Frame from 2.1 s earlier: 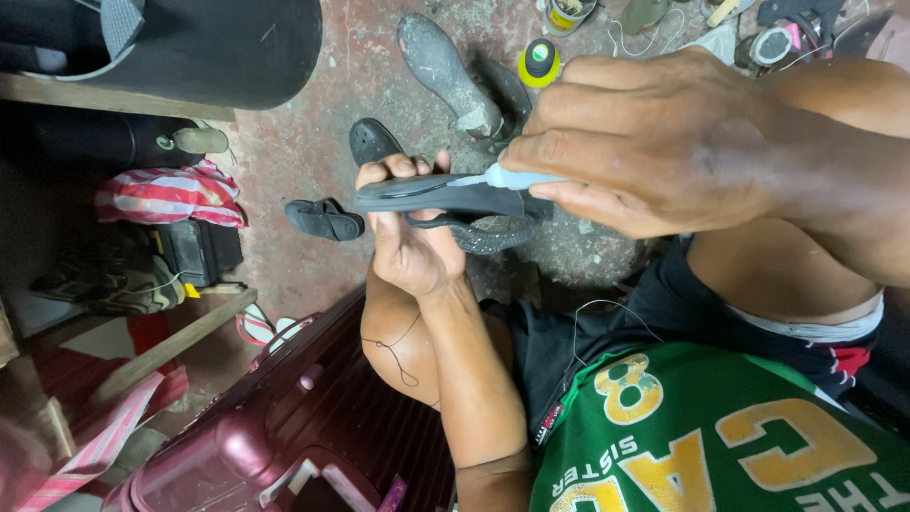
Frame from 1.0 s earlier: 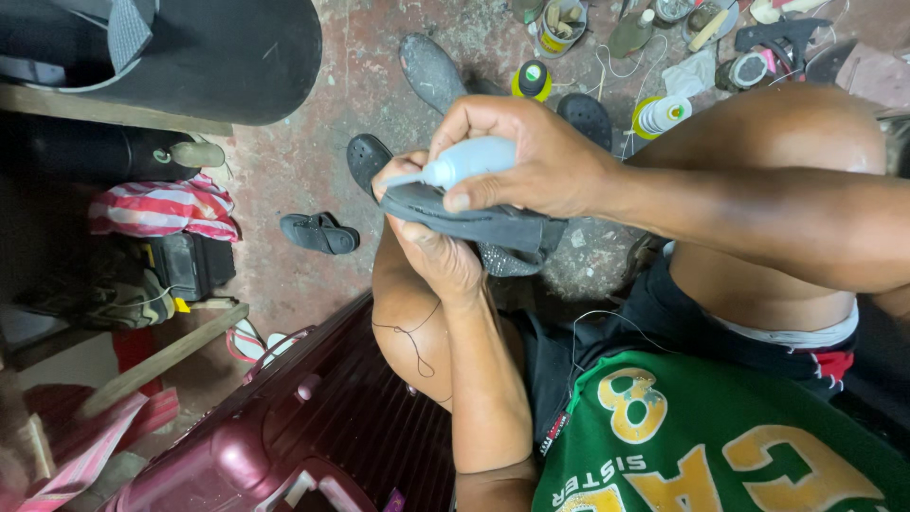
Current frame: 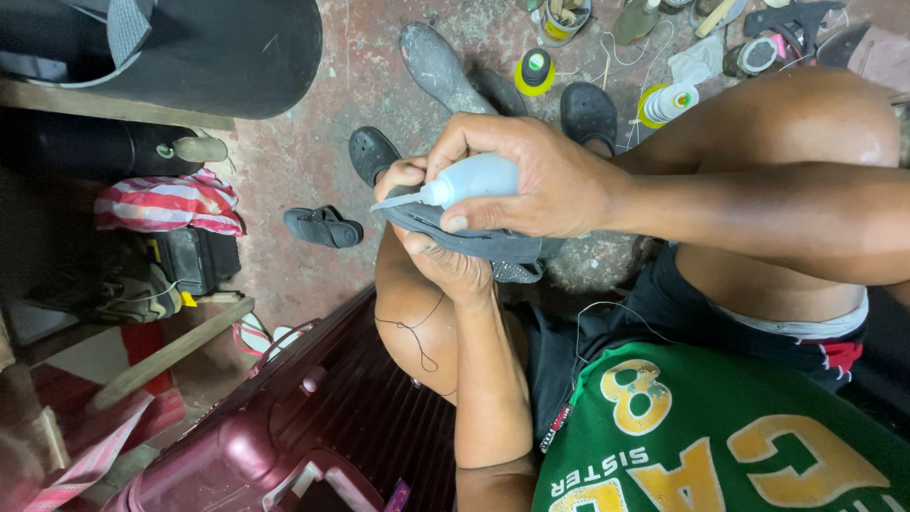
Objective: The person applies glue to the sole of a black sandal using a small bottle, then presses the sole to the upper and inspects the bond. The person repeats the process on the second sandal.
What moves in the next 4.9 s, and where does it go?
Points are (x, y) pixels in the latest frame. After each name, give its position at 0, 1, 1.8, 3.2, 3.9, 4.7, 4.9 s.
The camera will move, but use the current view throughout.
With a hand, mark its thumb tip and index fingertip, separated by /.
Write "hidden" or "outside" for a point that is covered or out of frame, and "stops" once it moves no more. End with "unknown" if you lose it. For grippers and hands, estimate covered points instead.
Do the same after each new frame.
black wedge sandal with studded strap: (469, 239) (485, 217) (495, 211) (478, 209) (472, 217) (429, 208) (430, 208)
small translucent glue bottle: (472, 179) (476, 139) (480, 122) (490, 132) (481, 161) (518, 184) (515, 186)
left hand: (414, 249)/(415, 172) (422, 172)/(421, 176) (470, 216)/(420, 153) (408, 199)/(362, 146) (398, 208)/(353, 151) (390, 226)/(317, 187) (391, 226)/(317, 186)
right hand: (451, 227)/(439, 181) (456, 159)/(442, 141) (461, 163)/(435, 121) (471, 184)/(448, 125) (476, 208)/(432, 150) (517, 214)/(501, 158) (517, 214)/(499, 164)

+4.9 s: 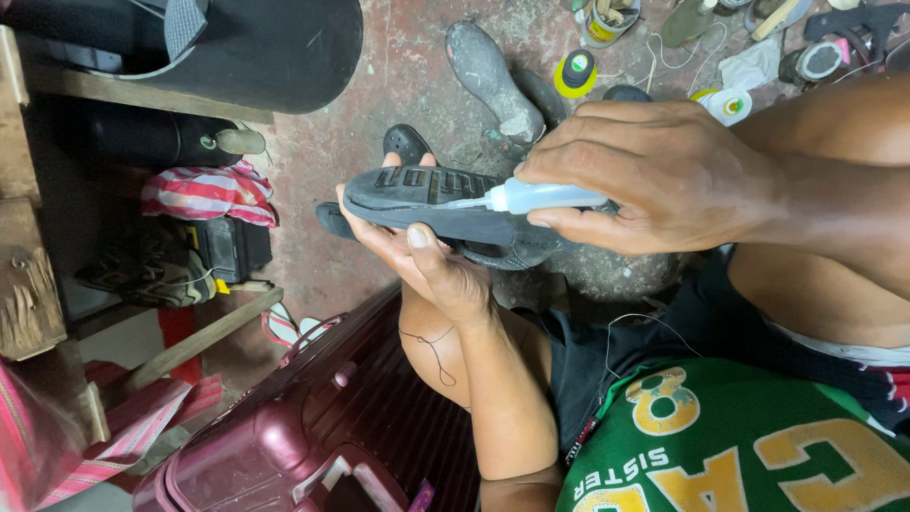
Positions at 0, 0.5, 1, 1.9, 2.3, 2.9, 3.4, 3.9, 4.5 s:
left hand: (417, 232)/(343, 187) (423, 227)/(343, 189) (430, 217)/(344, 187) (428, 216)/(346, 184) (427, 217)/(347, 183) (433, 218)/(349, 179) (432, 217)/(348, 178) (431, 216)/(346, 178) (422, 219)/(351, 178)

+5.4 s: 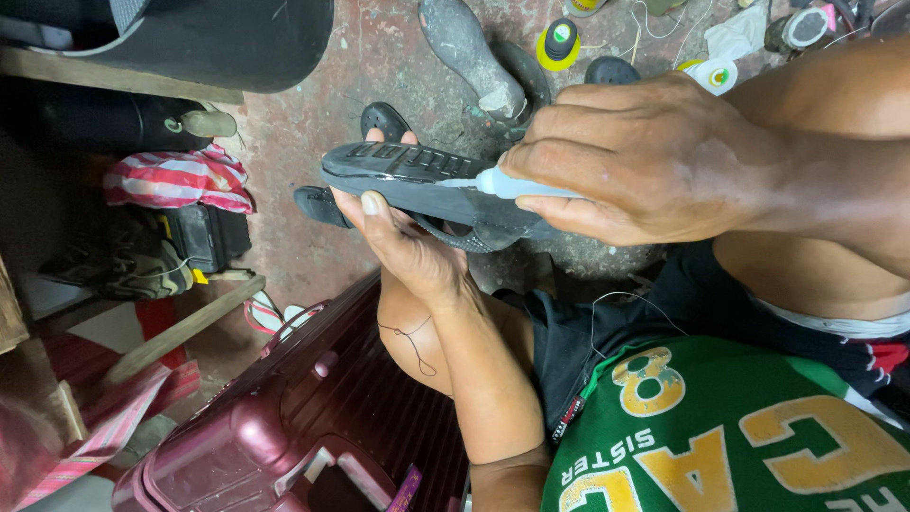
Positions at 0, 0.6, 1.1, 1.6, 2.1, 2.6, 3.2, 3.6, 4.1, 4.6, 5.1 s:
black wedge sandal with studded strap: (434, 189) (431, 189) (436, 192) (461, 187) (459, 189) (452, 196) (438, 213) (433, 212) (414, 211) (421, 208) (429, 208)
small translucent glue bottle: (529, 183) (523, 183) (537, 157) (490, 134) (484, 138) (476, 144) (453, 153) (440, 149) (463, 180) (468, 188) (469, 149)
left hand: (366, 197)/(339, 153) (361, 197)/(339, 153) (337, 201)/(351, 141) (376, 166)/(374, 111) (382, 168)/(374, 112) (383, 185)/(351, 120) (396, 230)/(335, 160) (400, 225)/(331, 159) (317, 217)/(319, 157) (329, 210)/(320, 155) (346, 214)/(326, 145)
right hand: (537, 212)/(510, 165) (531, 215)/(505, 168) (533, 186)/(503, 122) (474, 182)/(462, 141) (462, 190)/(456, 156) (453, 198)/(458, 166) (428, 207)/(438, 171) (412, 186)/(431, 165) (457, 239)/(451, 208) (476, 236)/(457, 208) (441, 204)/(452, 181)

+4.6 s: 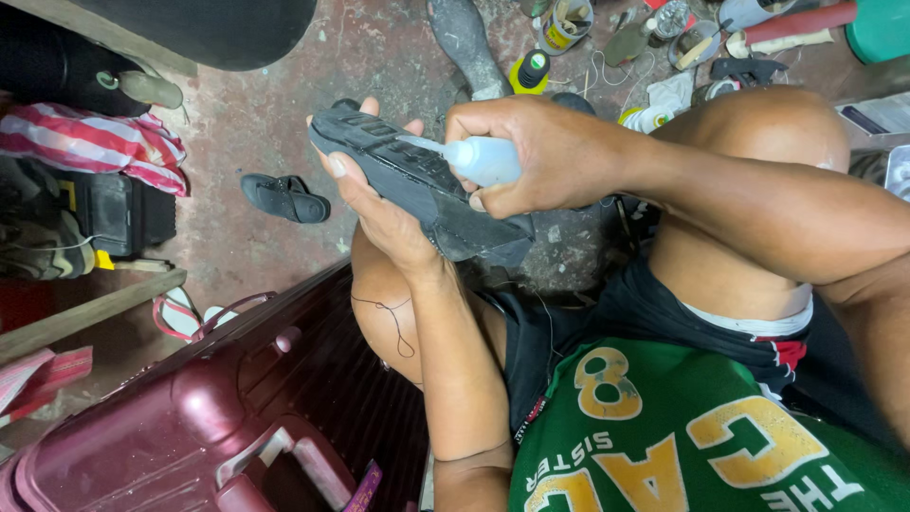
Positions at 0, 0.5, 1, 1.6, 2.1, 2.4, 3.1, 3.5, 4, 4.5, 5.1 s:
black wedge sandal with studded strap: (422, 185) (437, 180) (458, 168) (459, 172) (480, 158) (477, 161) (453, 103) (449, 113) (408, 118) (342, 170) (340, 165)
small translucent glue bottle: (485, 161) (497, 116) (493, 112) (519, 94) (518, 81) (522, 91) (509, 83) (524, 111) (545, 97) (564, 127) (564, 149)
left hand: (331, 168)/(321, 117) (359, 167)/(333, 103) (443, 182)/(353, 100) (442, 169)/(340, 85) (521, 177)/(411, 91) (523, 179)/(409, 92) (431, 138)/(451, 120) (419, 137)/(454, 119) (450, 162)/(447, 158) (488, 168)/(422, 155) (474, 168)/(418, 157)
right hand: (486, 210)/(471, 180) (464, 167)/(472, 149) (462, 166)/(468, 144) (489, 106)/(479, 111) (483, 132)/(472, 108) (486, 123)/(479, 115) (481, 114)/(490, 70) (479, 166)/(488, 129) (524, 120)/(523, 75) (551, 158)/(563, 84) (558, 173)/(556, 108)

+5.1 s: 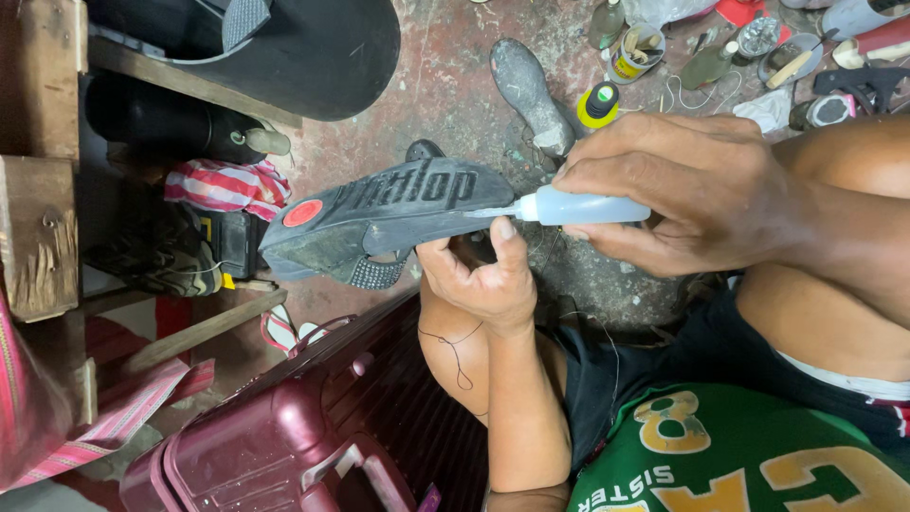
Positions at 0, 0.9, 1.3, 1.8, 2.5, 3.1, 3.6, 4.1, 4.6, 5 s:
black wedge sandal with studded strap: (387, 218) (386, 215) (388, 214) (388, 213) (390, 209) (398, 197) (408, 194) (439, 184) (462, 188) (457, 185)
small translucent glue bottle: (583, 208) (568, 212) (567, 211) (568, 211) (565, 210) (568, 206) (555, 209) (590, 128) (516, 161) (506, 174)
left hand: (505, 217)/(455, 207) (504, 214)/(456, 205) (508, 208)/(456, 201) (506, 207)/(455, 203) (477, 218)/(444, 209) (446, 221)/(437, 215) (441, 222)/(440, 216) (416, 226)/(424, 187) (433, 209)/(464, 192) (428, 210)/(464, 188)
right hand: (580, 226)/(571, 174) (574, 240)/(558, 184) (576, 238)/(554, 185) (580, 240)/(552, 189) (570, 234)/(551, 180) (578, 225)/(556, 175) (565, 234)/(539, 181) (579, 152)/(573, 110) (479, 195)/(478, 164) (478, 211)/(478, 183)

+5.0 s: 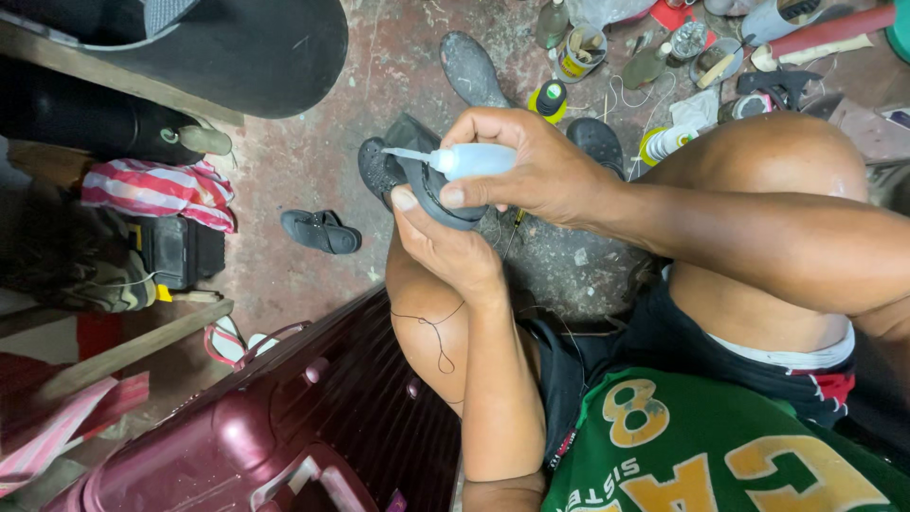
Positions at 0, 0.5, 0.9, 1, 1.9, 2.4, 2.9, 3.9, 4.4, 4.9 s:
black wedge sandal with studded strap: (427, 174) (423, 168) (435, 161) (435, 158) (439, 162) (453, 167) (405, 113) (400, 111) (404, 124) (420, 145)
small translucent glue bottle: (476, 161) (476, 164) (488, 155) (488, 155) (482, 149) (486, 145) (494, 137) (491, 132) (479, 139) outside
left hand: (398, 200)/(433, 179) (405, 205)/(446, 195) (419, 198)/(453, 197) (422, 202)/(453, 194) (416, 189)/(456, 184) (415, 170)/(420, 155) (413, 174)/(412, 123) (433, 187)/(399, 125) (417, 171)/(401, 128) (404, 167)/(352, 142)
right hand: (450, 197)/(449, 171) (454, 211)/(448, 167) (464, 195)/(458, 165) (464, 199)/(458, 168) (460, 192)/(458, 157) (455, 176)/(468, 153) (461, 180)/(459, 146) (469, 175)/(463, 143) (453, 174)/(451, 147) outside

